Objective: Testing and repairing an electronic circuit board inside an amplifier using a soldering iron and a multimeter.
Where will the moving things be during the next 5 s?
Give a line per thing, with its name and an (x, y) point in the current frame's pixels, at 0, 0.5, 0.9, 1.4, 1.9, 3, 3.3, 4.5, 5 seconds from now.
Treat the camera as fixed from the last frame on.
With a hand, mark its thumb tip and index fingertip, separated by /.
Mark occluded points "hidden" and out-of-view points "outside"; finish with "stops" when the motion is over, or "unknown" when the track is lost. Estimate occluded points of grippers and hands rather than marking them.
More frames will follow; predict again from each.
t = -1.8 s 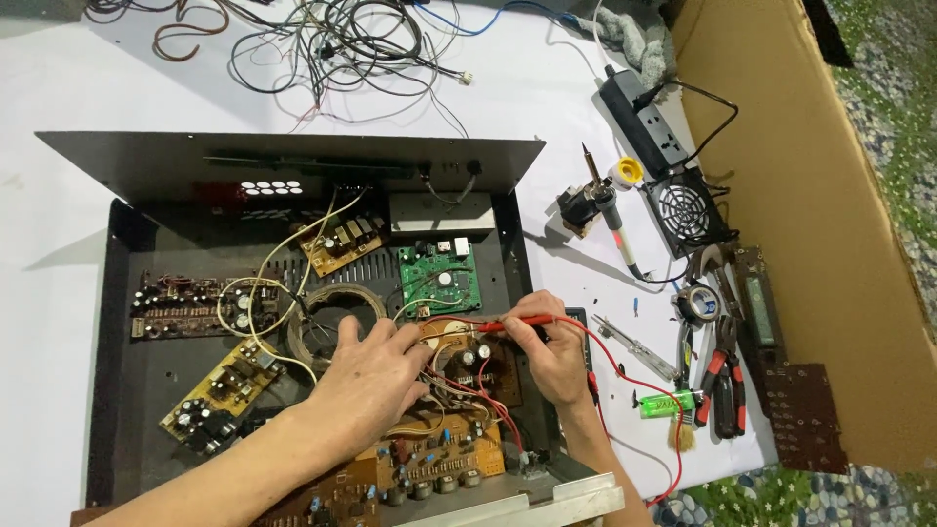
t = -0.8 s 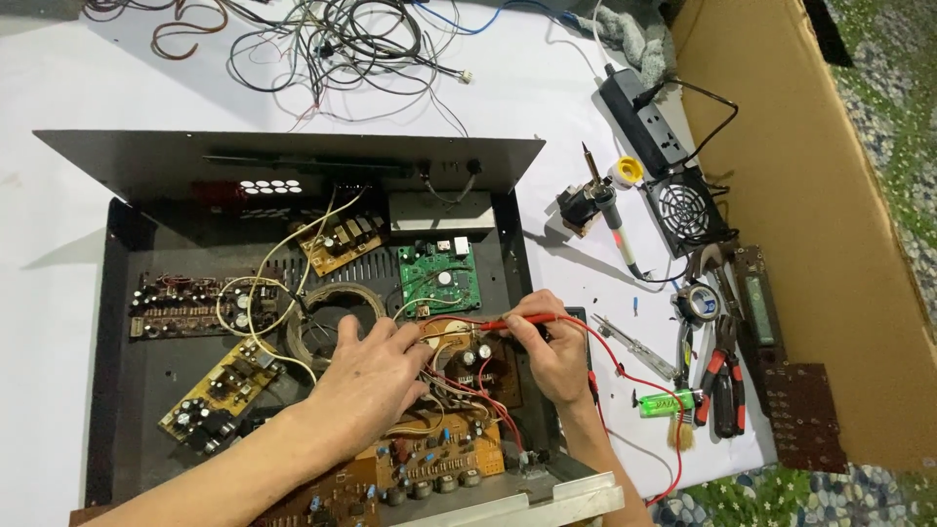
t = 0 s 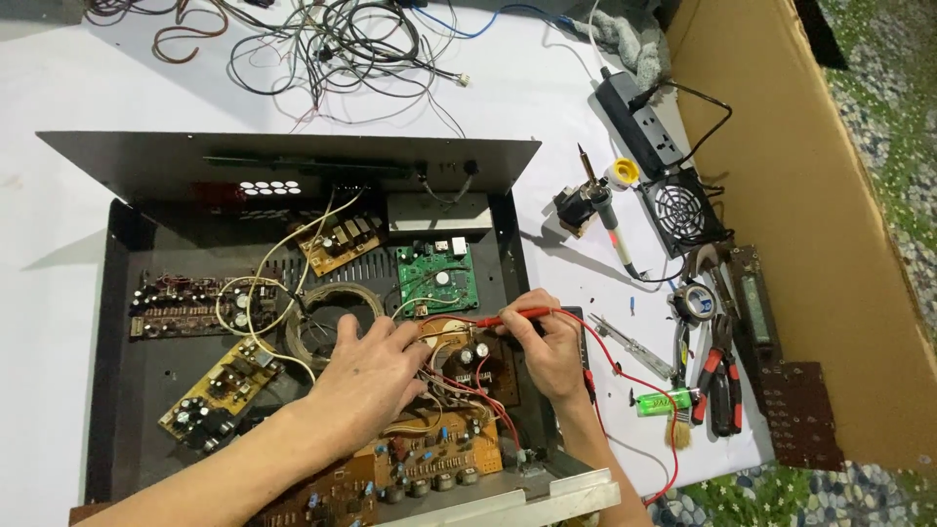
black multimeter probe: (427, 337) (427, 336) (422, 328) (416, 318) (404, 317) stops
left hand: (420, 389)/(419, 354) (420, 388)/(418, 353) (419, 387)/(422, 345) (410, 353)/(407, 324) (401, 340)/(399, 312) (407, 348)/(403, 323) (407, 344)/(405, 314) (403, 348)/(399, 319) (404, 349)/(399, 320)
right hand: (506, 312)/(499, 333) (505, 311)/(497, 327) (508, 296)/(498, 313) (501, 307)/(493, 306) (494, 303)/(489, 296) (499, 301)/(494, 298) (511, 299)/(503, 296) (503, 303)/(499, 299) (498, 303)/(495, 297)

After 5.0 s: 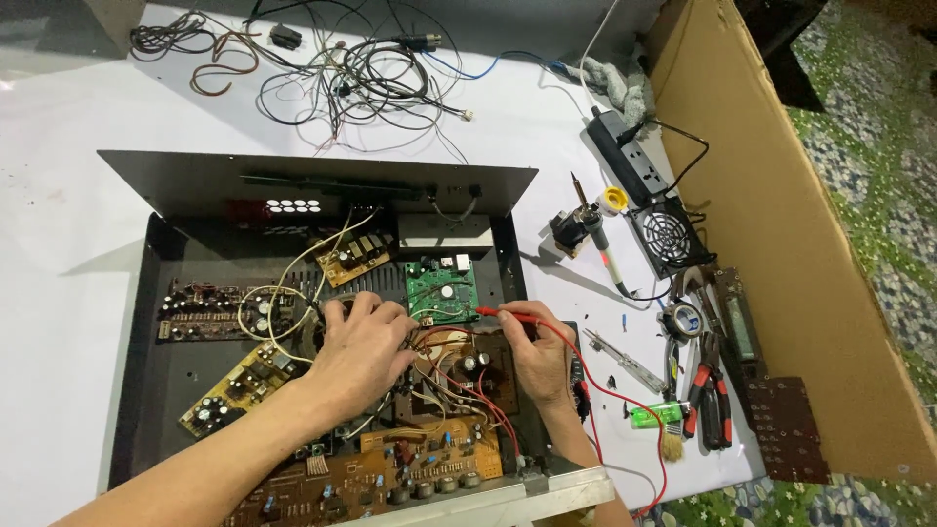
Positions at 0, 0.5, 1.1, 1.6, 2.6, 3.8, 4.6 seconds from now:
red multimeter probe: (512, 315) (514, 314) (514, 313) (512, 315) (512, 315) (511, 300) (499, 288)
right hand: (502, 313)/(499, 307) (504, 309)/(500, 305) (503, 311)/(500, 306) (502, 311)/(500, 306) (501, 311)/(498, 307) (501, 298)/(496, 288) (491, 286)/(486, 277)

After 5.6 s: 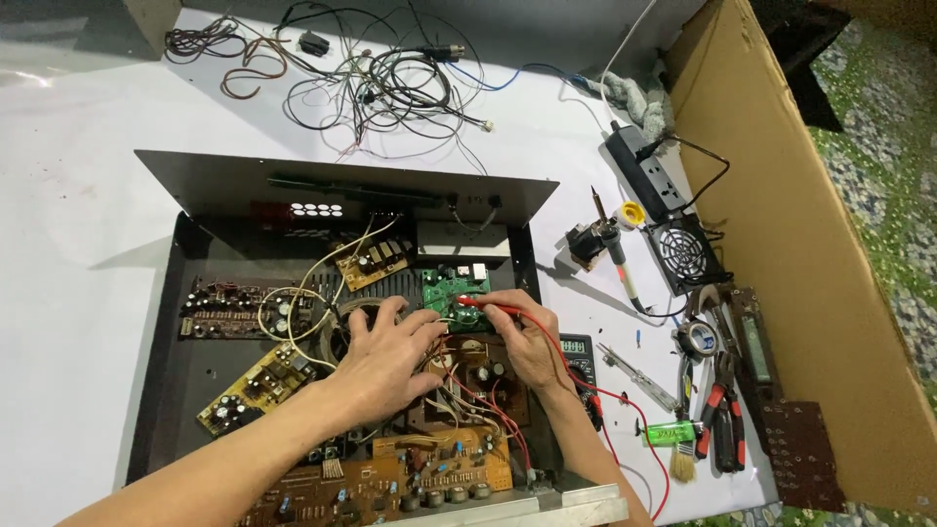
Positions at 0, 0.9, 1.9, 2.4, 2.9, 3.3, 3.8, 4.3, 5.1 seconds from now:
red multimeter probe: (493, 306) (498, 306) (497, 304) (495, 305) (494, 305) (493, 307) (499, 308) (519, 318) (491, 346)
left hand: (436, 385)/(438, 332) (428, 299)/(418, 301) (434, 297)/(432, 302) (435, 297)/(433, 303) (433, 296)/(433, 303) (433, 295)/(432, 303) (434, 294)/(432, 302) (498, 292)/(478, 321) (487, 322)/(487, 349)
right hand: (488, 303)/(478, 297) (492, 302)/(479, 296) (494, 303)/(479, 297) (490, 305)/(476, 295) (490, 304)/(477, 296) (488, 307)/(476, 297) (491, 306)/(478, 295) (509, 312)/(506, 306) (569, 381)/(565, 369)

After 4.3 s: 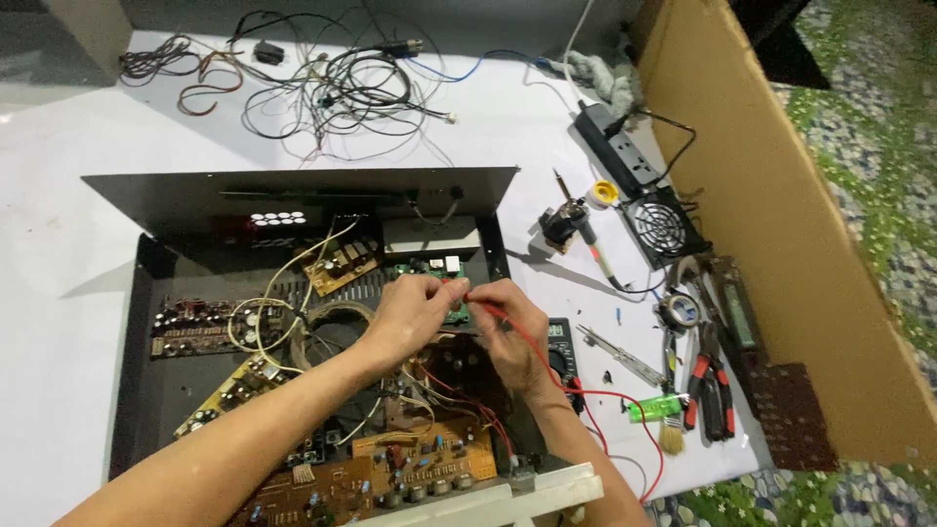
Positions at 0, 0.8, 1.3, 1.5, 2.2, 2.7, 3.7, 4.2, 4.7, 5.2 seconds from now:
red multimeter probe: (488, 307) (459, 338) (461, 340) (462, 339) (491, 305) (493, 284) (466, 293) (466, 294) (508, 290) (503, 290)
left hand: (466, 283)/(451, 315) (453, 315)/(456, 341) (457, 317)/(460, 343) (457, 316)/(458, 343) (486, 272)/(478, 296) (409, 289)/(404, 293) (403, 298)/(396, 302) stops
right hand: (473, 303)/(470, 297) (549, 365)/(545, 354) (551, 364)/(544, 355) (551, 364)/(545, 356) (471, 312)/(481, 275) (486, 284)/(478, 280) (458, 292)/(447, 284) (459, 293)/(448, 283) (502, 281)/(494, 279) (499, 285)/(494, 281)

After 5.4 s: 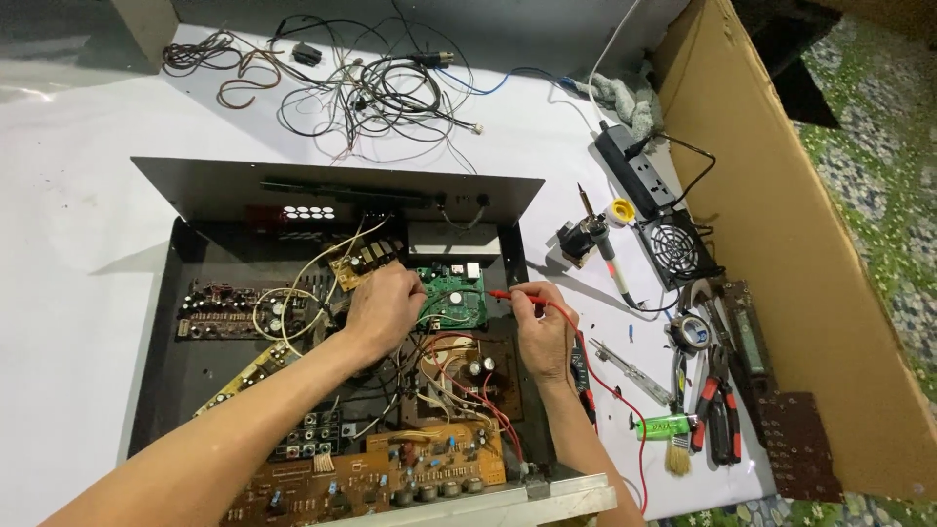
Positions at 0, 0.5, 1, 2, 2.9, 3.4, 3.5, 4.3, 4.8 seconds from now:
red multimeter probe: (521, 296) (519, 297) (519, 298) (519, 307) (517, 311) (521, 319) (531, 327) (540, 332) (532, 315)
left hand: (420, 300)/(415, 304) (421, 301)/(415, 306) (420, 300)/(417, 304) (420, 301)/(415, 306) (424, 291)/(421, 281) (407, 361)/(400, 352) (409, 369)/(401, 360) (427, 394)/(429, 367) (428, 380)/(430, 363)
right hand: (517, 291)/(513, 289) (516, 291)/(512, 289) (513, 293)/(510, 290) (513, 299)/(507, 300) (511, 303)/(506, 304) (521, 310)/(514, 313) (537, 312)/(527, 324) (551, 311)/(536, 330) (530, 306)/(522, 312)

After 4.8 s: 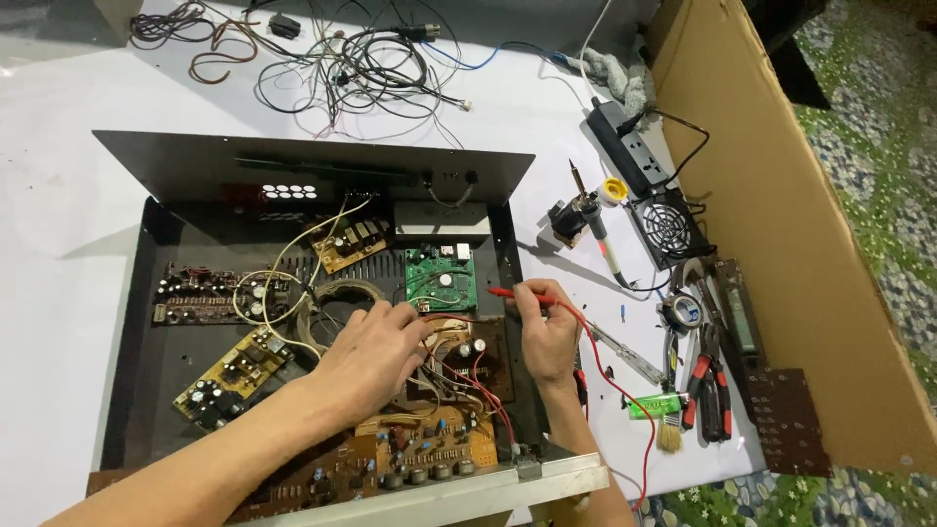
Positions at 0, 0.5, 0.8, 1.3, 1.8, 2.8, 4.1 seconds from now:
left hand: (417, 362)/(419, 345) (416, 337)/(414, 315) stops
right hand: (521, 285)/(512, 292) (499, 292)/(497, 293) stops

